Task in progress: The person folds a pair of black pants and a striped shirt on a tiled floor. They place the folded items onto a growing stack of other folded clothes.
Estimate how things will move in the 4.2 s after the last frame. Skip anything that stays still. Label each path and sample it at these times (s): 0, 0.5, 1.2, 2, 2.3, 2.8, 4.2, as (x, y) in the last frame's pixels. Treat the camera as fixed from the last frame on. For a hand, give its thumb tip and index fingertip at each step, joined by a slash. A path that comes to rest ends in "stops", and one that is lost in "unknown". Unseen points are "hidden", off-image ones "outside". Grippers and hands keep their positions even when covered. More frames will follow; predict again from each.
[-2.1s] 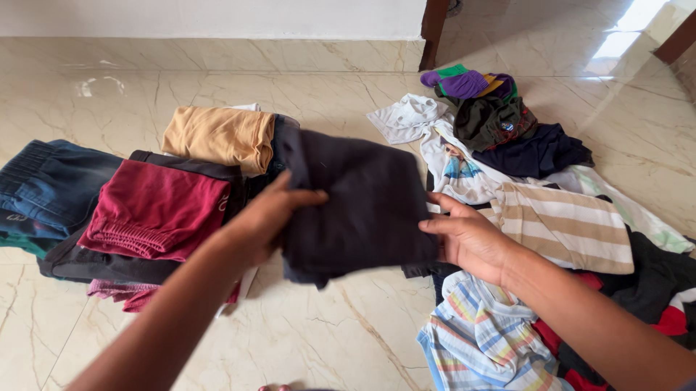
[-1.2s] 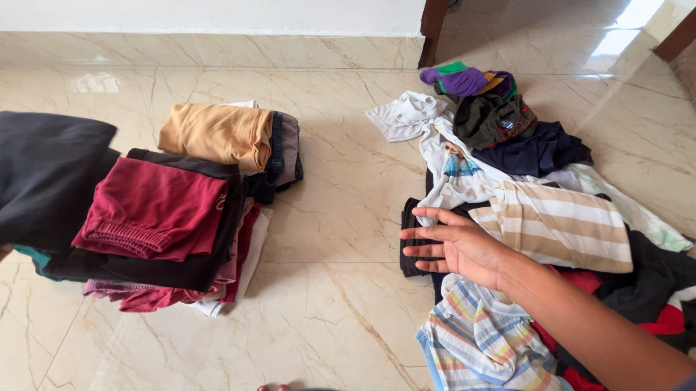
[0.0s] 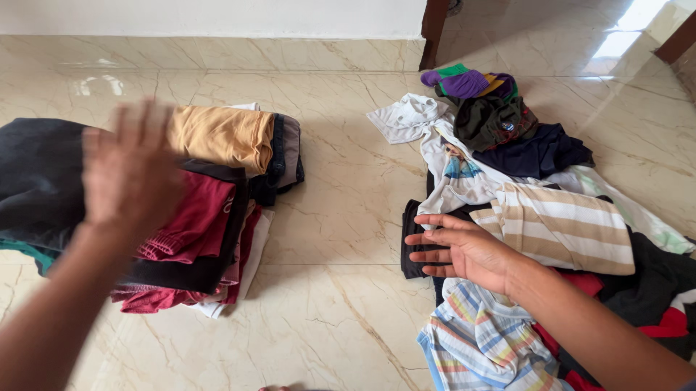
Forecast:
beige and white striped garment: (561, 227) (561, 227) (561, 227) (561, 227) (561, 227) (561, 227) (395, 264)
left hand: (169, 153)/(162, 106) (320, 292)/(345, 230) (307, 337)/(328, 281) (307, 361)/(330, 284) (306, 359)/(329, 283) (306, 360)/(330, 284) (374, 263)/(368, 264)
right hand: (429, 233)/(417, 222) (441, 243)/(430, 235) (491, 245)/(480, 231) (524, 270)/(544, 234) (522, 275)/(536, 227) (541, 268)/(530, 221) (435, 224)/(424, 231)

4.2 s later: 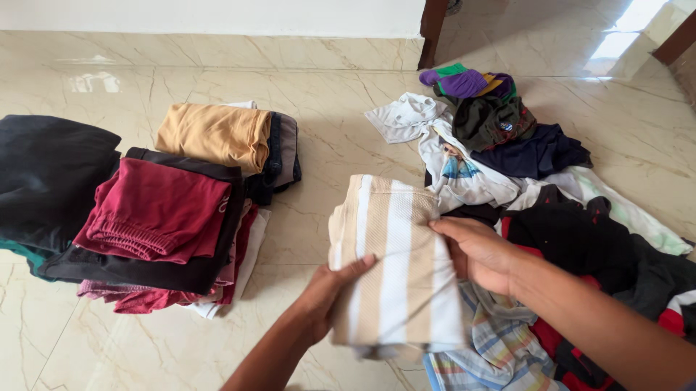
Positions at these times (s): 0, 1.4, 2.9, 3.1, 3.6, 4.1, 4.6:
beige and white striped garment: (394, 264) (217, 126) stops
pastel striped shirt with blue trim: (497, 345) (497, 345) (497, 345) (497, 345) (497, 345) (485, 322) (481, 295)
left hand: (372, 262)/(366, 263) (200, 123)/(206, 125) (299, 379)/(334, 279) (298, 377)/(338, 277) (297, 375)/(338, 277) (296, 374)/(336, 277) (325, 341)/(334, 280)
right hand: (434, 224)/(423, 231) (437, 234)/(427, 240) (485, 244)/(481, 237) (528, 259)/(532, 238) (517, 271)/(518, 256) (503, 264)/(493, 244) (451, 181)/(452, 180)

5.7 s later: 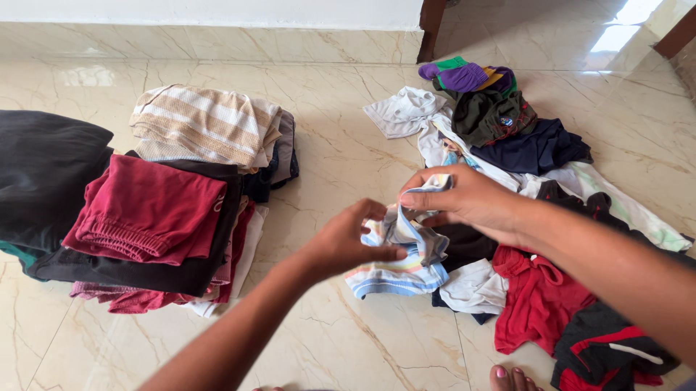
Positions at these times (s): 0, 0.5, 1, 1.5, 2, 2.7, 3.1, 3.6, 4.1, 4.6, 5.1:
pastel striped shirt with blue trim: (402, 244) (394, 256) (392, 280) (380, 259) (385, 247) (406, 200) (404, 206) (394, 221) (394, 195) (380, 197) (374, 187)
left hand: (404, 256)/(385, 214) (396, 214)/(391, 193) (396, 224)/(397, 220) (371, 189)/(398, 160) (372, 171)/(376, 156) (348, 192)/(354, 188) (439, 217)/(398, 155) (402, 169)/(392, 160) (371, 145)/(362, 159) (342, 119)/(328, 136) (287, 127)/(278, 129)
right hand: (406, 198)/(401, 203) (394, 192)/(384, 183) (397, 262)/(341, 177) (403, 209)/(393, 172) (406, 213)/(387, 186) (421, 144)/(429, 141) (419, 153)/(413, 152) (420, 215)/(402, 184) (421, 197)/(404, 180) (427, 235)/(425, 222) (453, 221)/(449, 200)

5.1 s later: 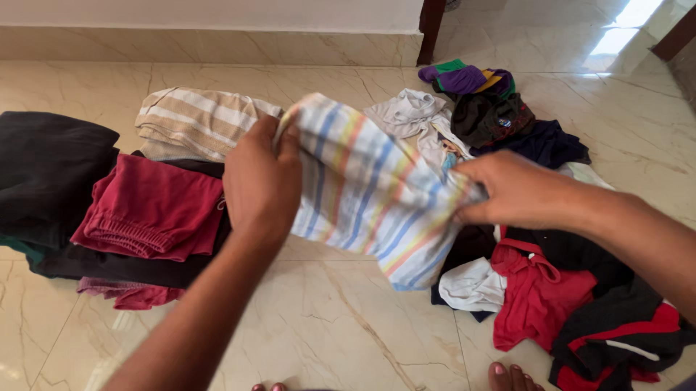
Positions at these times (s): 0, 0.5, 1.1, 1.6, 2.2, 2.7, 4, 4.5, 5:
pastel striped shirt with blue trim: (375, 190) (458, 236) (398, 176) (441, 189) (410, 170) (391, 166) (382, 150) (390, 147) (375, 158)
left hand: (290, 133)/(281, 135) (429, 222)/(422, 123) (335, 119)/(331, 107) (426, 156)/(398, 81) (414, 87)/(377, 82) (343, 122)/(314, 108) (292, 112)/(291, 97) (292, 114)/(295, 94) (281, 116)/(296, 102)
right hand: (454, 223)/(450, 203) (430, 179)/(418, 165) (448, 175)/(447, 163) (426, 137)/(407, 97) (436, 176)/(423, 149) (477, 141)/(483, 113) (496, 89)/(493, 58) (487, 84)/(480, 51) (460, 101)/(434, 73)

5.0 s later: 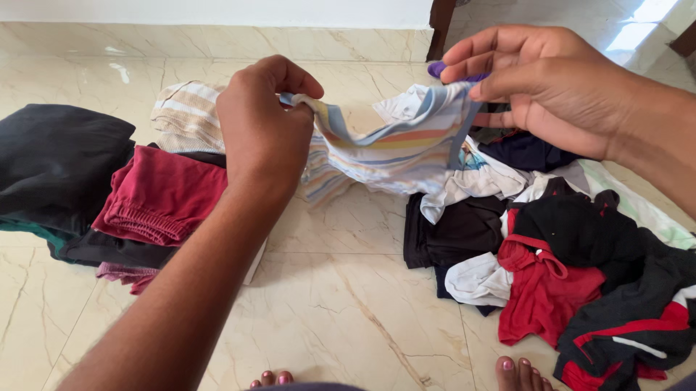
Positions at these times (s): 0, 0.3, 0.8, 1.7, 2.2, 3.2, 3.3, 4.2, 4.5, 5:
pastel striped shirt with blue trim: (389, 149) (392, 153) (385, 159) (390, 141) (401, 138) (370, 121) (381, 100) (409, 152) (389, 161) (405, 185)
left hand: (297, 105)/(312, 92) (304, 107)/(314, 89) (303, 106)/(310, 87) (302, 107)/(312, 76) (318, 83)/(315, 66) (294, 45)/(279, 30) (313, 66)/(313, 59) (305, 46)/(316, 85) (332, 83)/(313, 90) (406, 109)/(390, 83)
right hand: (477, 93)/(451, 64) (478, 137)/(465, 133) (455, 122)/(455, 126) (475, 80)/(473, 44) (491, 77)/(514, 49) (507, 27)/(487, 20) (501, 55)/(504, 63) (509, 53)/(508, 42) (503, 52)/(489, 47) (447, 100)/(432, 90)

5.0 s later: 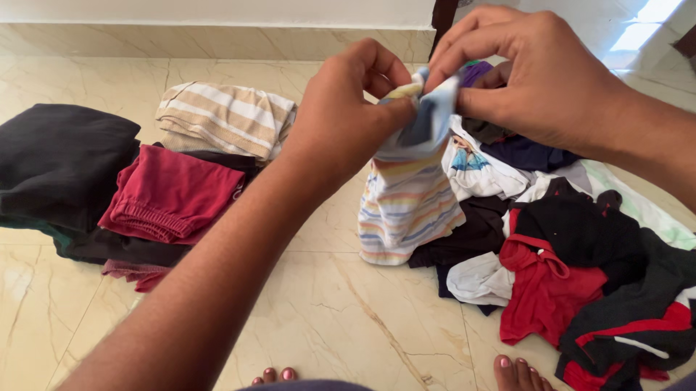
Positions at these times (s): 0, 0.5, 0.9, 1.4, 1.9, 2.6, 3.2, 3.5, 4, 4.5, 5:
pastel striped shirt with blue trim: (408, 185) (403, 183) (403, 182) (409, 182) (410, 175) (381, 152) (386, 150) (427, 136) (414, 138) (387, 155) (406, 183)
left hand: (408, 108)/(393, 82) (403, 94)/(393, 76) (405, 95)/(400, 79) (431, 133)/(408, 84) (402, 127)/(401, 83) (370, 84)/(330, 44) (374, 73)/(354, 42) (388, 80)/(364, 44) (443, 162)/(405, 84) (380, 105)/(374, 74) (396, 144)/(398, 103)
right hand: (450, 99)/(435, 89) (428, 104)/(421, 98) (437, 103)/(429, 86) (437, 109)/(422, 72) (437, 107)/(422, 82) (436, 105)/(431, 85) (433, 106)/(428, 100) (464, 50)/(451, 36) (437, 60)/outside (418, 69)/(396, 22) (412, 154)/(389, 89)

